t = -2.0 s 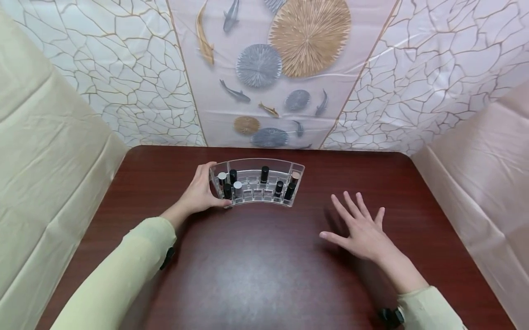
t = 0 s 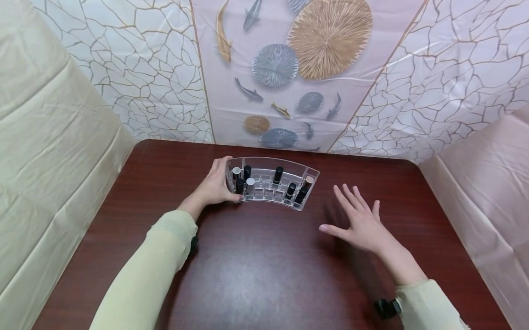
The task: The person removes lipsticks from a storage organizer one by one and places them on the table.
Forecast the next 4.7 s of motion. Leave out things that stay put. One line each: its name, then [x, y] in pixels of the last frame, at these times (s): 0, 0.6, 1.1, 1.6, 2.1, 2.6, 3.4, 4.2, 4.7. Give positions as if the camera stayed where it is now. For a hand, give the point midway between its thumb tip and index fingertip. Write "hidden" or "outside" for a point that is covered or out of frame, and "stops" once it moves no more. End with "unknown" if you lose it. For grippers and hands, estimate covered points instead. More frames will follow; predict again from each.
left hand: [243, 177] [243, 177] [243, 177] [243, 175] [241, 174] [235, 174] [229, 175] stops
right hand: [332, 205] [320, 185] [317, 185] [314, 185] stops

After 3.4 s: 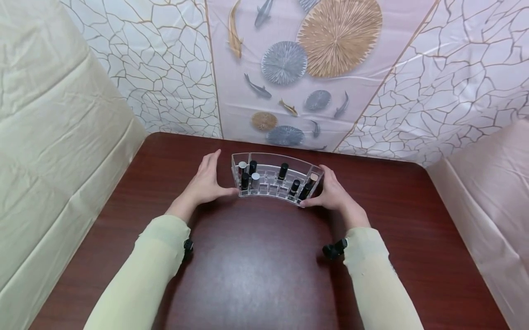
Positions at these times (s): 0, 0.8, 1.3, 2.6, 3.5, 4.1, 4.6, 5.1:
left hand: [236, 169] [236, 170] [237, 169] [246, 163] [249, 162] [248, 167] [248, 164] [247, 157]

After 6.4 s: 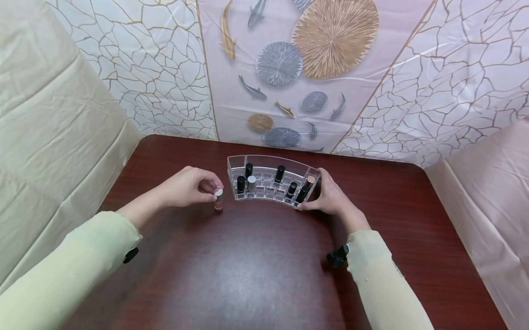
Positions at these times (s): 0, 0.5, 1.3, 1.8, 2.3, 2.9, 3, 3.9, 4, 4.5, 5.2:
rose-gold lipstick with shiny top: [218, 199] [220, 213] [215, 220] stops
left hand: [225, 195] [226, 209] [220, 217] [225, 214] [230, 199] [239, 177] [240, 175] [245, 178] [245, 179] [247, 181] [248, 183]

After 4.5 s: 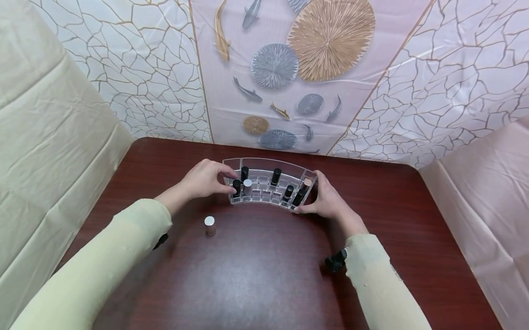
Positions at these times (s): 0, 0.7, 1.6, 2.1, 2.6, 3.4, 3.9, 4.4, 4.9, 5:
black lipstick tube: [236, 189] [237, 189] [233, 188] [232, 202] [233, 214] [232, 225] stops
left hand: [243, 185] [243, 186] [240, 186] [238, 199] [239, 212] [238, 222] [235, 223] [239, 221] [244, 201] [244, 197]

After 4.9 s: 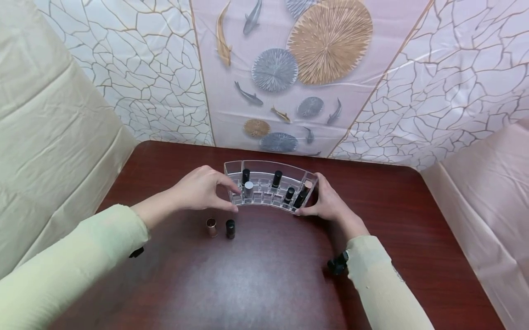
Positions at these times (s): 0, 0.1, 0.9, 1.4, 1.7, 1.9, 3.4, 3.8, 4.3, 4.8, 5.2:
glossy black lipstick tube: [246, 176] [246, 176] [246, 176] [246, 176] [246, 176] [246, 176] [246, 175] [247, 174] [244, 173] [243, 180] [248, 192]
left hand: [245, 202] [245, 198] [248, 173] [248, 168] [249, 170] [249, 171] [254, 176] [254, 173] [250, 173] [251, 180] [256, 190]

